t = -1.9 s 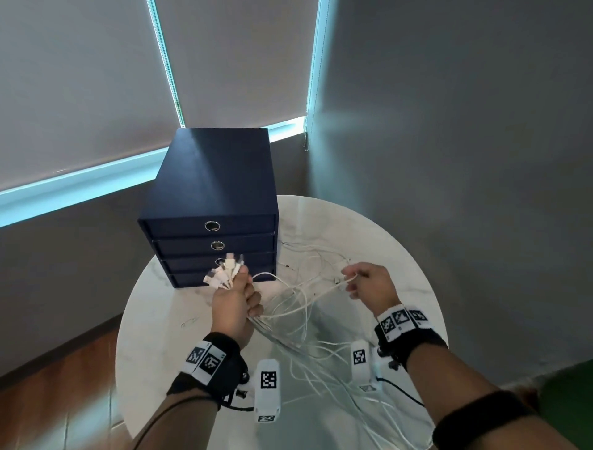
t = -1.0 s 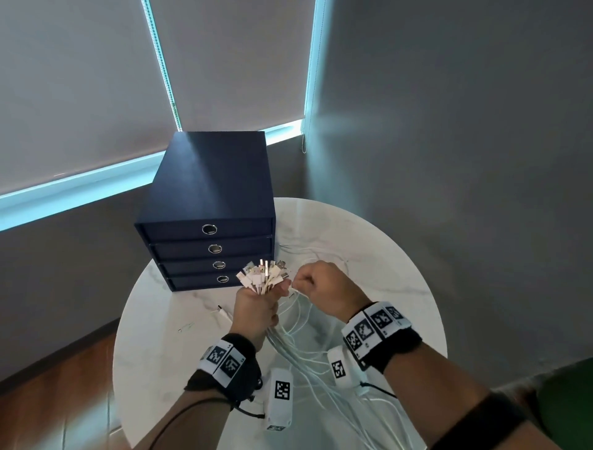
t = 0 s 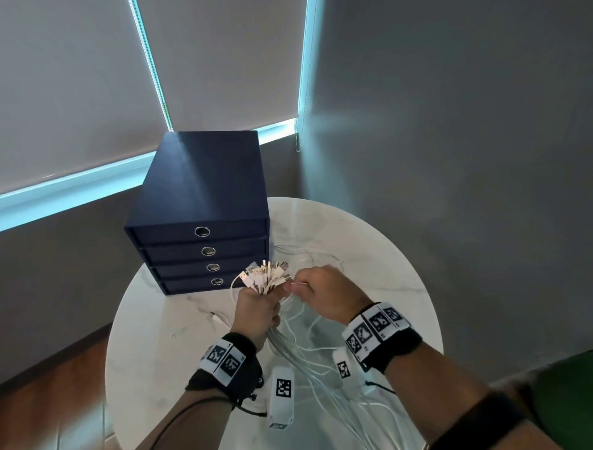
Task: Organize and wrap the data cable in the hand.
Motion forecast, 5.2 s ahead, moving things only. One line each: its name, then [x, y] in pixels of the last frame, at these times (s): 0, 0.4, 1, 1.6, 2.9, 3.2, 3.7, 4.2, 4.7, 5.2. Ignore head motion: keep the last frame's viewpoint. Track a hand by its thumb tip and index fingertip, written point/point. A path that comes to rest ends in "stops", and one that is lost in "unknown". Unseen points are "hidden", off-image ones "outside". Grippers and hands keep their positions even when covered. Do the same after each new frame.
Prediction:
bundle of white data cables: [283, 348] [274, 356] [279, 360] [275, 363] [276, 354] [296, 334] [308, 300] [313, 303] [299, 332] [295, 332]
left hand: [287, 289]/[285, 293] [273, 295]/[273, 298] [278, 297]/[279, 298] [284, 296]/[281, 294] [262, 295]/[269, 290] [272, 263]/[283, 263] [254, 232]/[265, 236] [198, 244]/[209, 244] [238, 273]/[247, 280] [281, 291]/[292, 292]
right hand: [294, 286]/[298, 293] [401, 208]/[394, 209] [445, 234]/[443, 225] [322, 235]/[322, 249] [489, 224]/[493, 215] [458, 258]/[455, 258] [330, 334]/[347, 349] [458, 339]/[457, 345] [418, 339]/[413, 330] [263, 271]/[266, 241]

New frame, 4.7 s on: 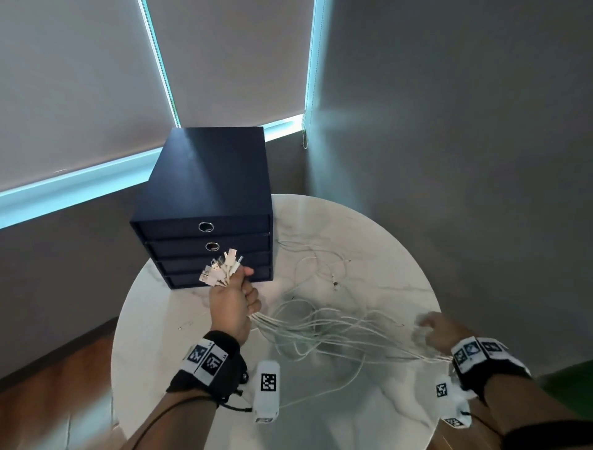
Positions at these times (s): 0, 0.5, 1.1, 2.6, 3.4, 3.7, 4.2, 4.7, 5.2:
bundle of white data cables: [301, 329] [296, 329] [300, 354] [251, 377] [250, 376] [245, 369] [250, 358] [255, 343] [255, 344]
left hand: [241, 269]/[250, 275] [283, 287]/[294, 289] [298, 322]/[299, 324] [201, 328]/[203, 339] [209, 329]/[221, 335] [214, 321]/[221, 333] [231, 301]/[239, 309] [201, 284]/[201, 295] [208, 273]/[208, 285]
right hand: [423, 340]/[417, 330] [265, 267]/[269, 237] [271, 282]/[267, 285] [243, 350]/[266, 346] [258, 340]/[262, 340] [249, 291]/[248, 292] [240, 311]/[234, 309] [331, 310]/[332, 315] [309, 311]/[308, 318]

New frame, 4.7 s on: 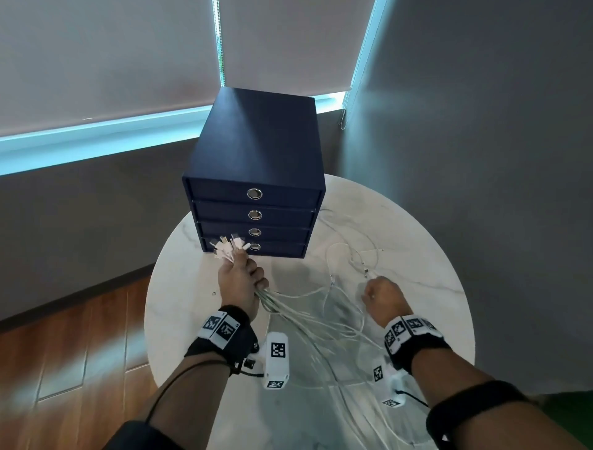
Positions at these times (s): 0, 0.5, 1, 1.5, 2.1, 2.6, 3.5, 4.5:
bundle of white data cables: [292, 317] [295, 318] [300, 330] [312, 332] [313, 330] [312, 337] [327, 288] [352, 297]
left hand: [244, 251]/[244, 262] [253, 241]/[255, 253] [295, 243]/[291, 254] [312, 255]/[310, 264] [314, 256]/[312, 264] [302, 257]/[303, 264] [309, 232]/[314, 247] [268, 229]/[274, 241]
right hand: [365, 297]/[365, 302] [344, 295]/[343, 301] [358, 264]/[346, 266] [413, 198]/[420, 185] [352, 242]/[344, 254] [458, 219]/[446, 219] [317, 304]/[318, 300] [459, 321]/[466, 330]

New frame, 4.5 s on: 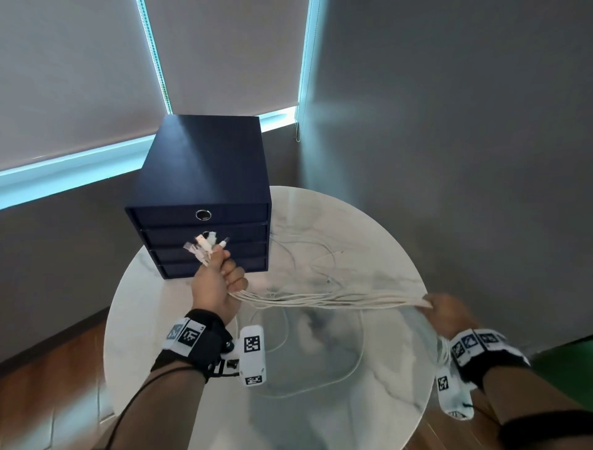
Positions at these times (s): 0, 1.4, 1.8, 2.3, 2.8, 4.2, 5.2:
bundle of white data cables: [310, 301] [263, 343] [283, 333] [291, 332] [313, 339] [301, 341] [274, 325]
left hand: [218, 247]/[225, 258] [244, 283]/[241, 294] [260, 269]/[262, 272] [273, 265]/[280, 269] [260, 282]/[263, 288] [280, 285]/[284, 284] [250, 279]/[259, 282]
right hand: [414, 308]/[421, 315] [296, 336]/[291, 339] [286, 310]/[288, 307] [286, 273]/[285, 282] [475, 166]/[460, 172] [298, 280]/[294, 268] [284, 321]/[283, 325]

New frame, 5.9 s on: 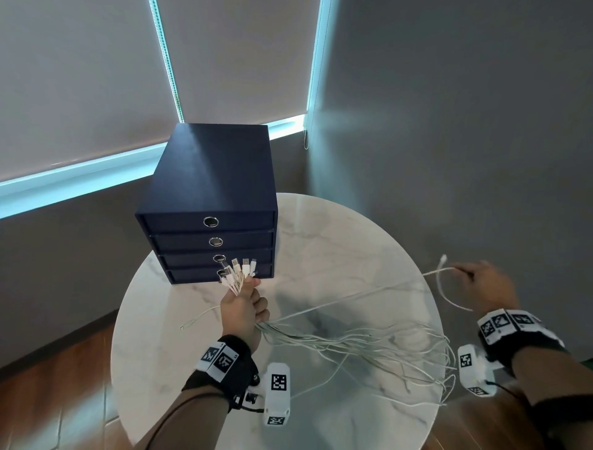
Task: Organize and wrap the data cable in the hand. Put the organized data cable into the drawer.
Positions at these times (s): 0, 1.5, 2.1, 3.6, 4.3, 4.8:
bundle of white data cables: [320, 343] [270, 355] [247, 364] [285, 350] [288, 346] [267, 312]
left hand: [250, 280]/[258, 286] [207, 304]/[211, 312] [202, 316]/[206, 326] [217, 291]/[224, 297] [221, 281]/[226, 291] [242, 266]/[247, 274]
right hand: [456, 274]/[452, 270] [289, 370]/[306, 361] [270, 329]/[268, 323] [364, 284]/[360, 289] [426, 291]/[432, 286] [255, 333]/[260, 305]

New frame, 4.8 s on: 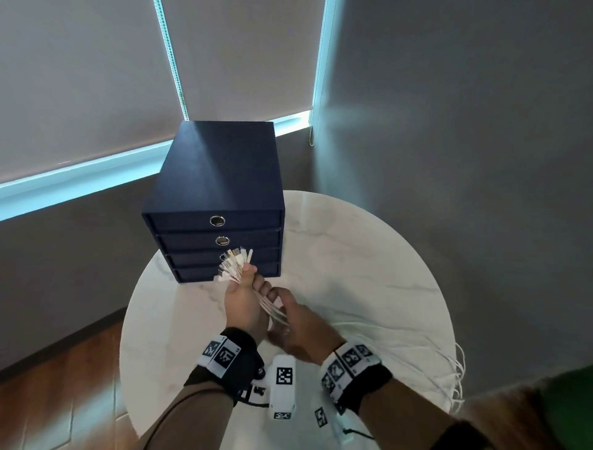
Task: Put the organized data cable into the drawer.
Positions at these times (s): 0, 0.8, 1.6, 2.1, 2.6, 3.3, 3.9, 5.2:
bundle of white data cables: [275, 313] [324, 310] [282, 314] [284, 331] [286, 326] [290, 322] [302, 307] [321, 286]
left hand: [249, 266]/[254, 274] [207, 269]/[211, 275] [269, 271]/[273, 279] [278, 281]/[264, 263] [280, 274]/[264, 270] [279, 278]/[276, 280] [276, 257]/[268, 246] [327, 296]/[321, 293]
right hand: [263, 334]/[268, 306] [450, 319]/[451, 325] [278, 326]/[290, 333] [287, 354]/[307, 359] [278, 342]/[292, 344] [298, 334]/[308, 339] [305, 323]/[322, 331] [331, 291]/[337, 290]

